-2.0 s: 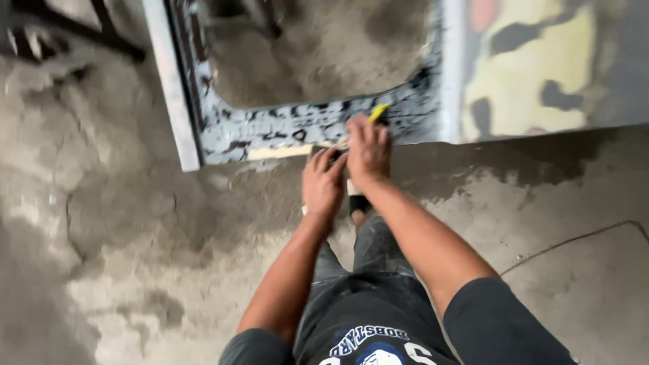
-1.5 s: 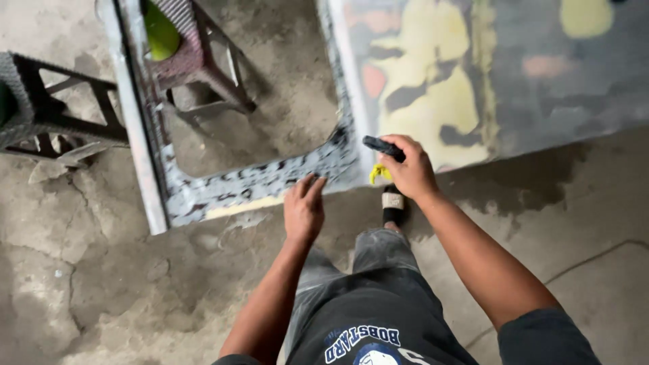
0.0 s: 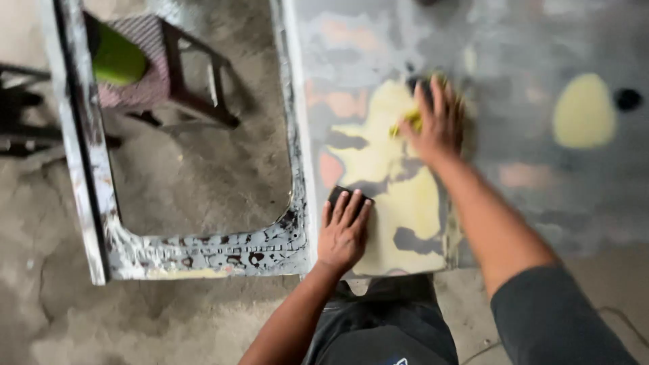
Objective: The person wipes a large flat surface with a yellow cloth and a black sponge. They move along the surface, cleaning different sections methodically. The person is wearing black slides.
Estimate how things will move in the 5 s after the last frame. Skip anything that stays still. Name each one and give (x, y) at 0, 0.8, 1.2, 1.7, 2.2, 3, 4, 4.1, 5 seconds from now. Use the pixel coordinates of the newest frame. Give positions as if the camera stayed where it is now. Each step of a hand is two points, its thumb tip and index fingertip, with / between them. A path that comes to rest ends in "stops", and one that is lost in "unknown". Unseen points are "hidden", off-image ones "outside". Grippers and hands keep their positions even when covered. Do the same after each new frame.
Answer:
yellow and dark gray cloth: (422, 103) (425, 87) (431, 106) (432, 105) (427, 108) (368, 134) (417, 187) (423, 212) (466, 196)
black sanding sponge: (349, 203) (348, 147) (372, 176) (360, 102) (328, 92) (329, 162) (367, 211) (382, 222) (403, 211)
left hand: (361, 227)/(366, 200) (378, 166)/(363, 138) (399, 196)/(387, 166) (394, 123)/(376, 90) (365, 104)/(340, 76) (364, 180)/(345, 151) (403, 231)/(381, 201) (413, 247)/(394, 216) (423, 247)/(422, 213)
right hand: (399, 123)/(417, 85) (413, 109)/(417, 80) (424, 127)/(425, 103) (423, 126)/(426, 102) (421, 128)/(424, 104) (375, 153)/(360, 140) (416, 216)/(406, 193) (427, 243)/(414, 222) (462, 212)/(464, 190)

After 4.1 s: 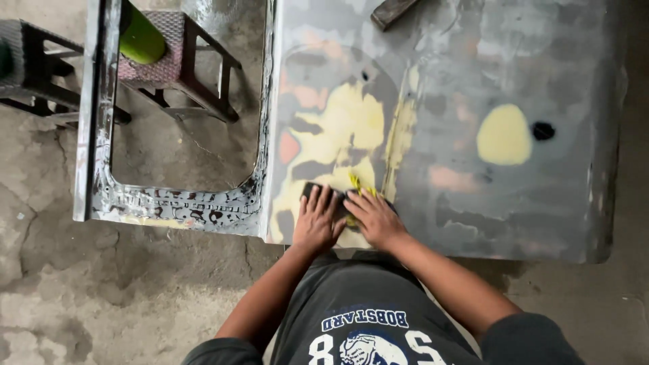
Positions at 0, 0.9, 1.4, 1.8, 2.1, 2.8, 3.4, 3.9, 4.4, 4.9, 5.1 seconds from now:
yellow and dark gray cloth: (358, 193) (398, 187) (362, 199) (315, 171) (325, 165) (353, 153) (363, 60) (367, 128) (347, 116) (350, 116) (361, 106)
black sanding sponge: (322, 196) (342, 190) (362, 163) (359, 170) (394, 177) (406, 187) (425, 147) (428, 145) (407, 201) (417, 156) (414, 203)
left hand: (345, 221)/(335, 193) (355, 224)/(358, 195) (373, 216)/(372, 200) (334, 207)/(319, 179) (349, 196)/(338, 174) (372, 185)/(364, 168) (389, 81)/(381, 66) (378, 154)/(373, 142) (367, 144)/(360, 121) (368, 143)/(362, 120) (379, 135)/(374, 112)
right hand: (358, 220)/(349, 199) (394, 200)/(396, 181) (379, 189)/(376, 178) (339, 197)/(343, 166) (375, 201)/(379, 173) (388, 211)/(391, 184) (408, 171)/(412, 142) (412, 169)/(416, 143) (403, 224)/(396, 195) (397, 178)/(404, 151) (397, 227)/(399, 200)

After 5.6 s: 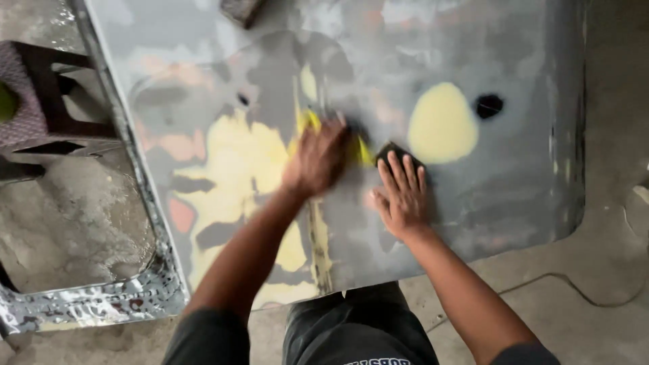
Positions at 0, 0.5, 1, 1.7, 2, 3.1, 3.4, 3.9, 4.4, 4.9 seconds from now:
yellow and dark gray cloth: (333, 137) (376, 153) (360, 92) (305, 167) (275, 141) (278, 143) (280, 141) (279, 140) (278, 134) (278, 133)
black sanding sponge: (400, 162) (447, 156) (447, 157) (443, 157) (380, 224) (386, 152) (369, 208) (364, 231) (352, 229) (354, 212)
left hand: (341, 160)/(348, 130) (385, 186)/(390, 159) (376, 116)/(383, 89) (311, 191)/(315, 164) (297, 167)/(285, 138) (303, 170)/(289, 141) (302, 170)/(288, 141) (304, 168)/(289, 135) (304, 158)/(287, 130) (303, 159)/(286, 131)
right hand: (372, 192)/(381, 160) (418, 178)/(435, 154) (422, 180)/(438, 154) (418, 182)/(438, 155) (369, 261)/(368, 228) (360, 188)/(375, 148) (364, 244)/(359, 209) (369, 259)/(357, 225) (358, 265)/(345, 228) (346, 255)/(338, 217)

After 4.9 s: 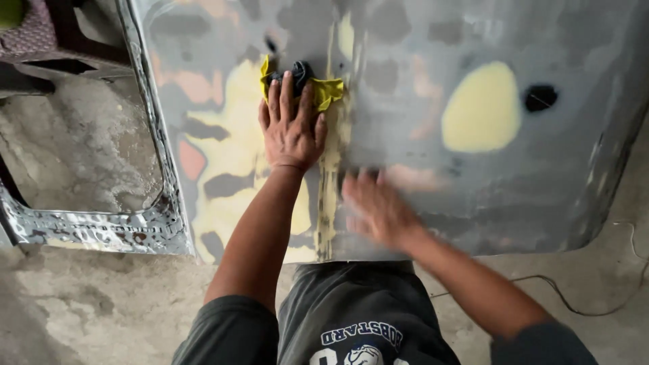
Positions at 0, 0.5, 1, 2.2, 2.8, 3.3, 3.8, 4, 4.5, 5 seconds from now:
yellow and dark gray cloth: (298, 85) (298, 83) (296, 81) (297, 82) (295, 81) (297, 80) (314, 120) (341, 197) (358, 187) (322, 199)
black sanding sponge: (363, 182) (389, 97) (459, 64) (436, 108) (428, 150) (407, 232) (365, 223) (462, 218) (440, 232) (480, 215)
left hand: (320, 118)/(307, 84) (320, 117)/(307, 81) (318, 119)/(304, 83) (321, 116)/(306, 80) (318, 113)/(303, 77) (319, 114)/(305, 78) (335, 155)/(323, 122) (347, 238)/(354, 206) (385, 216)/(380, 189) (332, 220)/(330, 196)
right hand: (347, 224)/(346, 185) (362, 135)/(377, 92) (412, 109)/(439, 68) (406, 144)/(424, 104) (409, 184)/(418, 149) (390, 261)/(395, 227) (344, 256)/(354, 221) (437, 233)/(462, 214) (410, 250)/(434, 228) (446, 220)/(479, 204)

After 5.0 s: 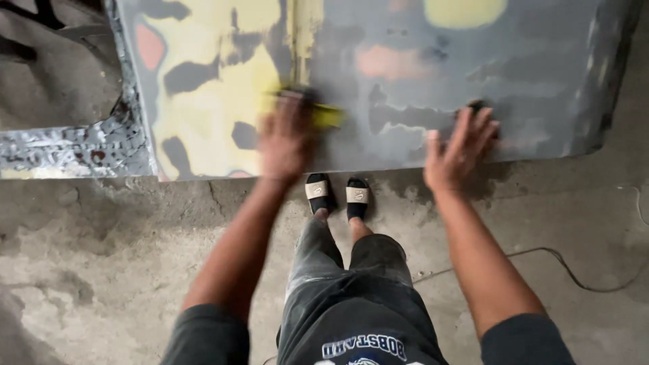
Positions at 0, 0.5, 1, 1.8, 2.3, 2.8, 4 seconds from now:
yellow and dark gray cloth: (299, 107) (260, 78) stops
black sanding sponge: (474, 119) (430, 119) (364, 143) (506, 106) (406, 129) (409, 137) (480, 105)
left hand: (311, 134)/(308, 104) (293, 101)/(273, 71) (297, 100)/(276, 69) (296, 105)/(272, 73) stops
right hand: (436, 130)/(472, 108) (401, 152)/(412, 119) (345, 175)/(355, 132) (473, 124)/(506, 99) (415, 135)/(420, 118) (422, 131)/(426, 126) (471, 116)/(475, 103)

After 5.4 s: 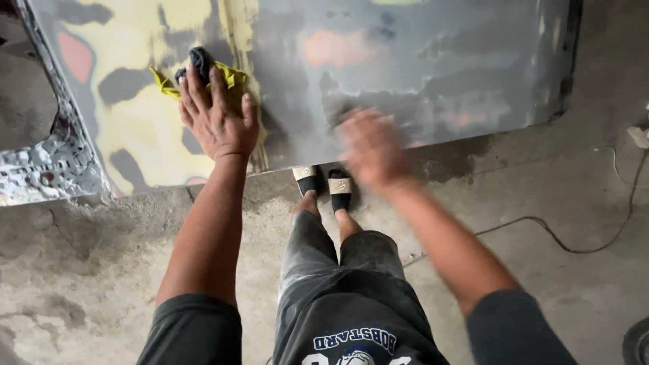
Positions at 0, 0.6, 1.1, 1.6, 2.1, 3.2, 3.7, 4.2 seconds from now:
black sanding sponge: (348, 117) (349, 121) (294, 129) (383, 46) (455, 53) (407, 110) (333, 148) (340, 140)
right hand: (347, 150)/(343, 125) (336, 155)/(335, 123) (291, 177)/(289, 131) (360, 90)/(380, 51) (420, 77)/(458, 49) (387, 141)/(398, 116) (333, 184)/(331, 152) (319, 180)/(327, 142)

